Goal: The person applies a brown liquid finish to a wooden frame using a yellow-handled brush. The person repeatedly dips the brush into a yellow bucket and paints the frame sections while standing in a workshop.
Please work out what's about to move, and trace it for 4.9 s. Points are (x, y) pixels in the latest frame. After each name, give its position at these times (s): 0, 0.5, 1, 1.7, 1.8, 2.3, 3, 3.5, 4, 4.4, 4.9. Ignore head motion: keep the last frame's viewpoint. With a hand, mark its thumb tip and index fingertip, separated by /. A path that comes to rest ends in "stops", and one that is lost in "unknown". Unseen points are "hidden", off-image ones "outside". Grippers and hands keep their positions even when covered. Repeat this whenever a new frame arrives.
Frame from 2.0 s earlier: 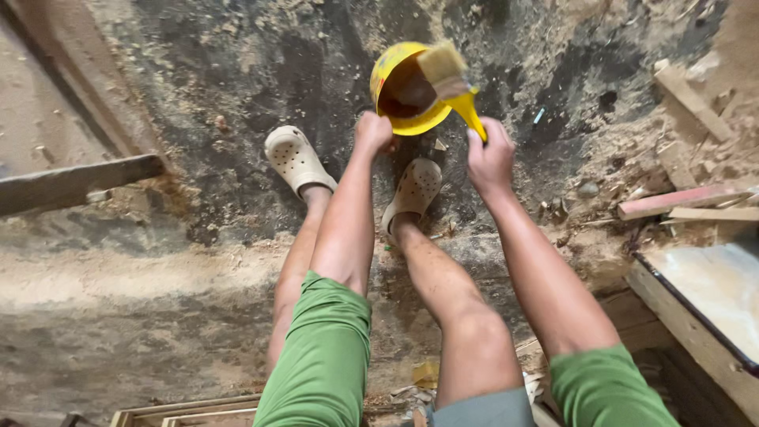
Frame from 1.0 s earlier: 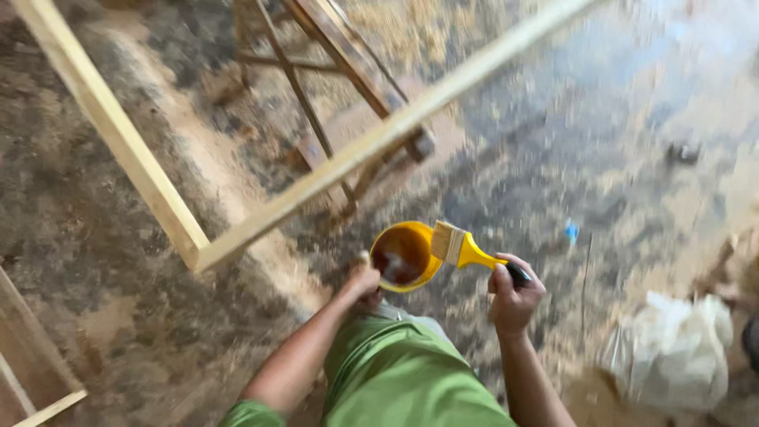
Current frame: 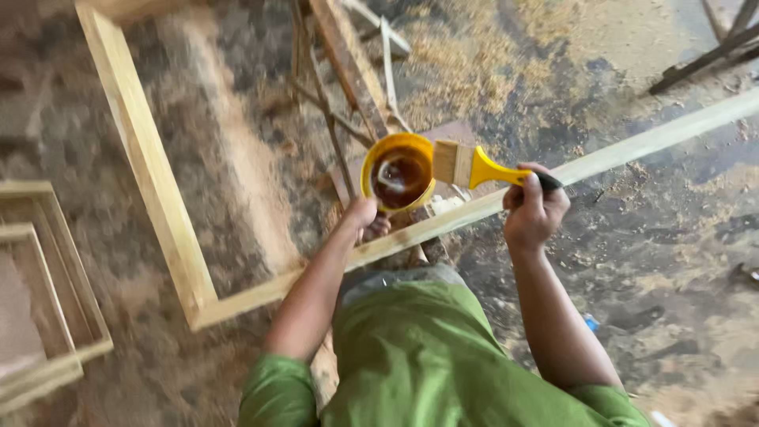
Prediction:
yellow plastic bucket: (398, 173) (407, 179) (408, 174) (409, 174) (408, 174) (409, 176) (410, 175) (402, 175) (364, 223) (310, 275) (261, 308)
yellow-handled paintbrush: (486, 170) (439, 168) (459, 144) (435, 158) (437, 156) (439, 156) (442, 157) (441, 147) (442, 137) (368, 202) (262, 296)
left hand: (378, 199)/(387, 214) (388, 207)/(394, 219) (390, 190)/(363, 178) (388, 190)/(371, 180) (386, 191)/(370, 179) (382, 195)/(370, 181) (389, 192)/(372, 172) (372, 198)/(364, 172) (334, 258)/(323, 222) (290, 319)/(283, 281) (235, 351)/(238, 313)
right hand: (534, 175)/(524, 168) (453, 167)/(455, 163) (468, 132)/(462, 130) (437, 154)/(443, 153) (437, 153)/(443, 155) (437, 155)/(441, 154) (438, 158)/(440, 153) (435, 142)/(440, 139) (493, 98)/(469, 100) (400, 184)/(400, 186) (278, 292)/(274, 288)

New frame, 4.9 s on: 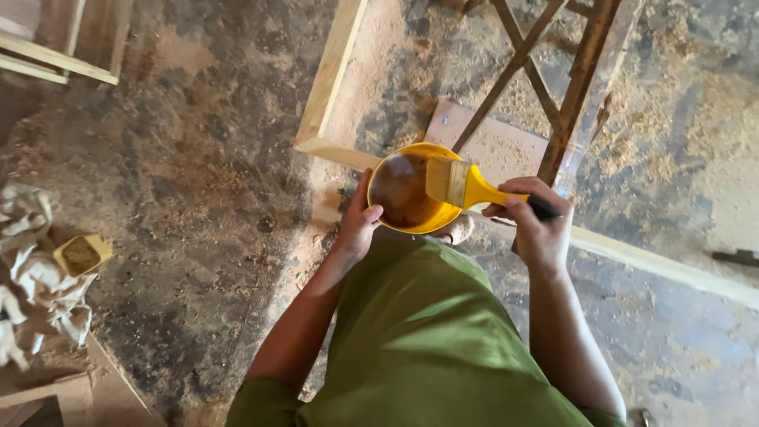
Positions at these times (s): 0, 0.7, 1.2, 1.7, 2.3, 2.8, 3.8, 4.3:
yellow plastic bucket: (415, 189) (376, 189) (295, 177) (208, 148) (207, 128) (219, 120) (222, 130) (234, 124)
yellow-handled paintbrush: (480, 189) (444, 196) (401, 165) (335, 166) (370, 165) (348, 156) (446, 197) (307, 140)
left hand: (379, 210)/(370, 172) (338, 213)/(335, 175) (244, 203)/(261, 174) (149, 156)/(183, 137) (137, 138)/(185, 123) (149, 127)/(195, 111) (152, 136)/(198, 114) (171, 133)/(201, 121)
right hand: (509, 199)/(502, 192) (473, 200)/(469, 199) (441, 173)/(435, 168) (352, 172)/(350, 174) (385, 177)/(379, 180) (361, 180)/(358, 175) (459, 206)/(453, 204) (320, 145)/(325, 148)

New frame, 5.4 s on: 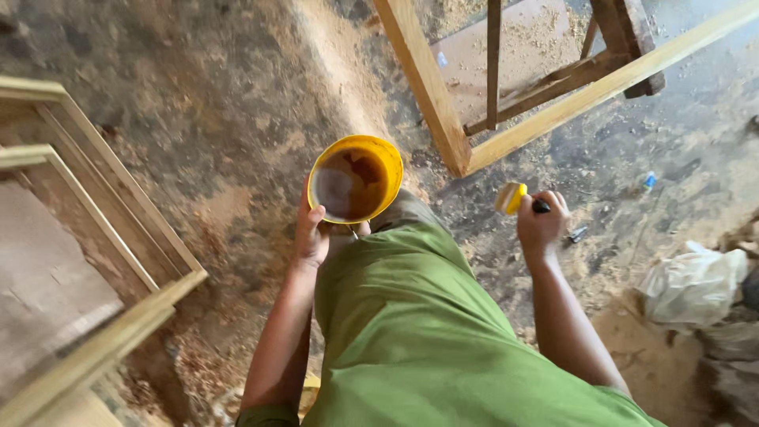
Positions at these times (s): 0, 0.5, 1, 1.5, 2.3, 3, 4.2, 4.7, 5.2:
yellow plastic bucket: (355, 179) (335, 123) (343, 10) outside outside outside outside outside outside
yellow-handled paintbrush: (518, 199) (470, 149) (443, 73) (538, 126) (453, 99) (459, 26) outside outside outside
left hand: (320, 211)/(318, 175) (292, 141)/(309, 130) (288, 5)/(315, 6) outside outside outside outside outside outside
right hand: (527, 193)/(530, 195) (487, 151)/(487, 157) (451, 92)/(455, 96) (544, 134)/(542, 138) (462, 112)/(458, 115) (469, 41)/(466, 44) outside outside outside

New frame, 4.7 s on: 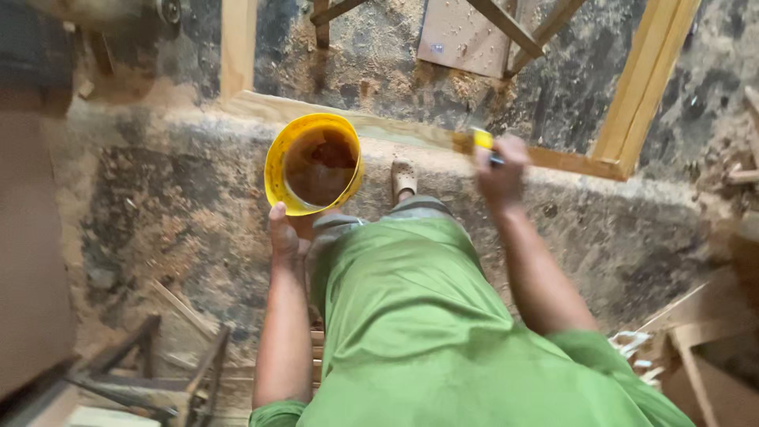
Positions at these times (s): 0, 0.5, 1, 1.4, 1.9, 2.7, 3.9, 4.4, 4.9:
yellow plastic bucket: (314, 164) (194, 162) (185, 78) outside outside outside stops
yellow-handled paintbrush: (482, 144) (418, 139) (453, 153) (344, 127) (306, 110) (263, 102) (231, 89) (199, 87) (206, 96)
left hand: (279, 204)/(297, 177) (154, 203)/(175, 172) (140, 112)/(165, 96) (147, 19)/(174, 7) outside outside (160, 2)/outside (166, 5)/outside (164, 4)/outside
right hand: (486, 147)/(485, 153) (438, 141)/(436, 143) (468, 158)/(467, 160) (353, 127)/(360, 131) (319, 114)/(323, 118) (286, 109)/(289, 114) (247, 98)/(249, 103) (219, 98)/(225, 103) (232, 108)/(234, 112)

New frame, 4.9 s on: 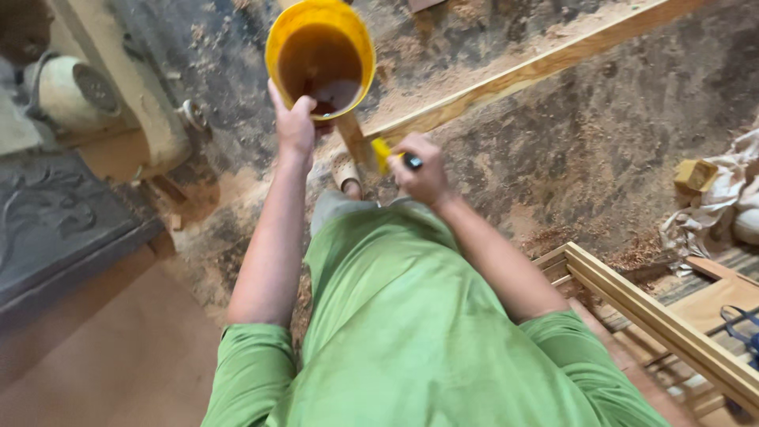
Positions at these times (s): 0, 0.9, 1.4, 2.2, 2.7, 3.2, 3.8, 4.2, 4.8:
yellow plastic bucket: (320, 59) (316, 62) (307, 73) (325, 66) (340, 58) (335, 61) (320, 81) (318, 86) (319, 89)
yellow-handled paintbrush: (382, 154) (585, 68) (593, 51) (407, 0) (361, 32) (405, 2) (426, 39) (412, 86) (452, 76)
left hand: (310, 103)/(273, 73) (308, 103)/(286, 73) (305, 115)/(295, 89) (326, 117)/(290, 91) (332, 113)/(288, 90) (331, 114)/(286, 90) (323, 128)/(305, 113) (323, 133)/(303, 118) (325, 137)/(306, 119)
right hand: (409, 150)/(411, 152) (599, 62)/(597, 69) (614, 57)/(615, 61) outside (370, 15)/(376, 9) outside (439, 20)/(443, 19) (413, 61)/(419, 58) (455, 52)/(461, 58)

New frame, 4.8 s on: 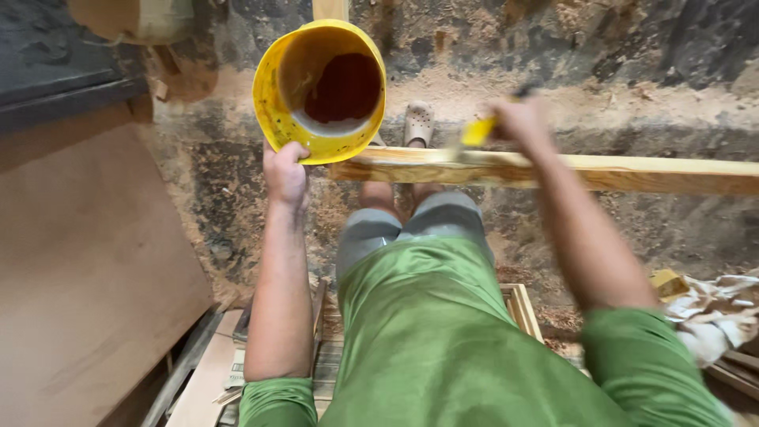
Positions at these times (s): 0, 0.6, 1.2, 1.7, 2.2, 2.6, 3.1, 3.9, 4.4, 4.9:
yellow plastic bucket: (319, 91) (313, 90) (323, 82) (329, 73) (357, 85) (441, 107) (535, 116) (593, 106) (615, 117) (631, 110)
yellow-handled paintbrush: (478, 132) (438, 116) (540, 123) (433, 111) (525, 124) (614, 115) outside outside outside outside
left hand: (302, 149)/(290, 118) (302, 149)/(291, 116) (304, 121)/(309, 109) (315, 121)/(303, 83) (333, 135)/(323, 88) (411, 162)/(410, 139) (512, 176)/(510, 149) (561, 158)/(546, 99) (576, 168)/(561, 105) (588, 158)/(573, 94)
right hand: (495, 109)/(499, 117) (458, 93)/(471, 90) (576, 85)/(582, 92) (437, 77)/(445, 84) (545, 90)/(551, 100) (650, 85)/(651, 96) outside outside outside outside

